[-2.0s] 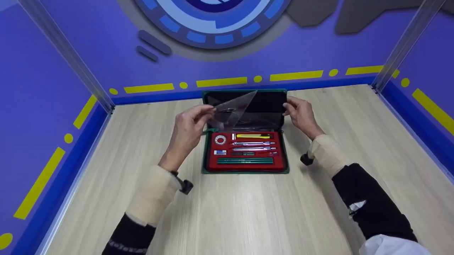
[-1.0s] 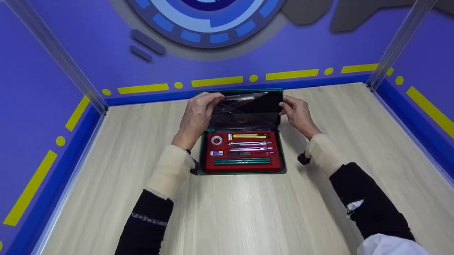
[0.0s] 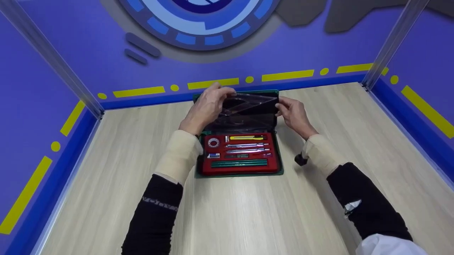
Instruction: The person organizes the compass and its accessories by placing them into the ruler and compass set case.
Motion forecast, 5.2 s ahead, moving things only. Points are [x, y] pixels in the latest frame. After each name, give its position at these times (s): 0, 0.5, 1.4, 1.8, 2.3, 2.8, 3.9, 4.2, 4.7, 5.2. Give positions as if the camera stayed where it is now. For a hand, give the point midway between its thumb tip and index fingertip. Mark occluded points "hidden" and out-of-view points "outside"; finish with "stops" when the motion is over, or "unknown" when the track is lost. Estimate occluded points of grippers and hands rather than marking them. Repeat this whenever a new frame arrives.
green zippered compass set case: [238, 136] [238, 135] [239, 136] [239, 135] [239, 136] [239, 136] [239, 137] [239, 139] [239, 143] [241, 151]
clear plastic triangle ruler: [243, 106] [243, 104] [242, 109] [242, 115] [243, 119] [243, 120] [237, 120] hidden hidden hidden
left hand: [234, 98] [237, 94] [232, 100] [237, 103] [241, 109] [238, 108] [204, 102] [204, 107] [204, 119] [204, 134]
right hand: [276, 105] [276, 106] [276, 105] [276, 105] [276, 105] [276, 105] [278, 113] [279, 116] [279, 121] [282, 129]

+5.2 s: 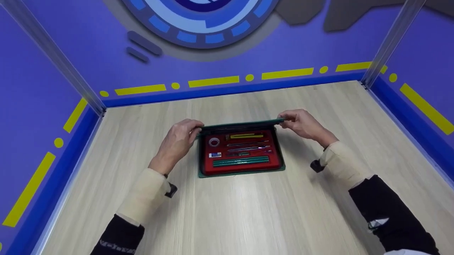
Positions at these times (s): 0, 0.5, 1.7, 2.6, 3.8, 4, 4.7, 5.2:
left hand: [205, 131] [207, 148] [214, 172] [244, 169] [246, 163] stops
right hand: [281, 126] [283, 134] [283, 150] [278, 153] [279, 130] [278, 130] [287, 139] [294, 156]

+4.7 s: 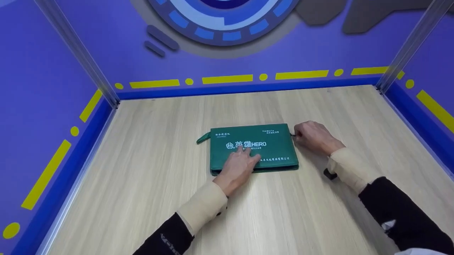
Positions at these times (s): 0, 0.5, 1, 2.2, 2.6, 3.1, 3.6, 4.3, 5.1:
left hand: [257, 161] [257, 163] [258, 165] [257, 165] [257, 165] [258, 165] [257, 166] [257, 169] [256, 176]
right hand: [299, 140] [306, 157] [310, 168] [271, 176] [263, 177] [262, 178] [268, 174] [282, 168] [282, 167]

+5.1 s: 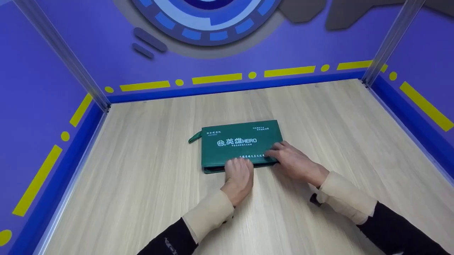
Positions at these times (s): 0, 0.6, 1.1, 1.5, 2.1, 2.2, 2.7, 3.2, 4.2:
left hand: [247, 171] [246, 173] [225, 176] [211, 178] [200, 172] [198, 169] [198, 158] [197, 145] [198, 138]

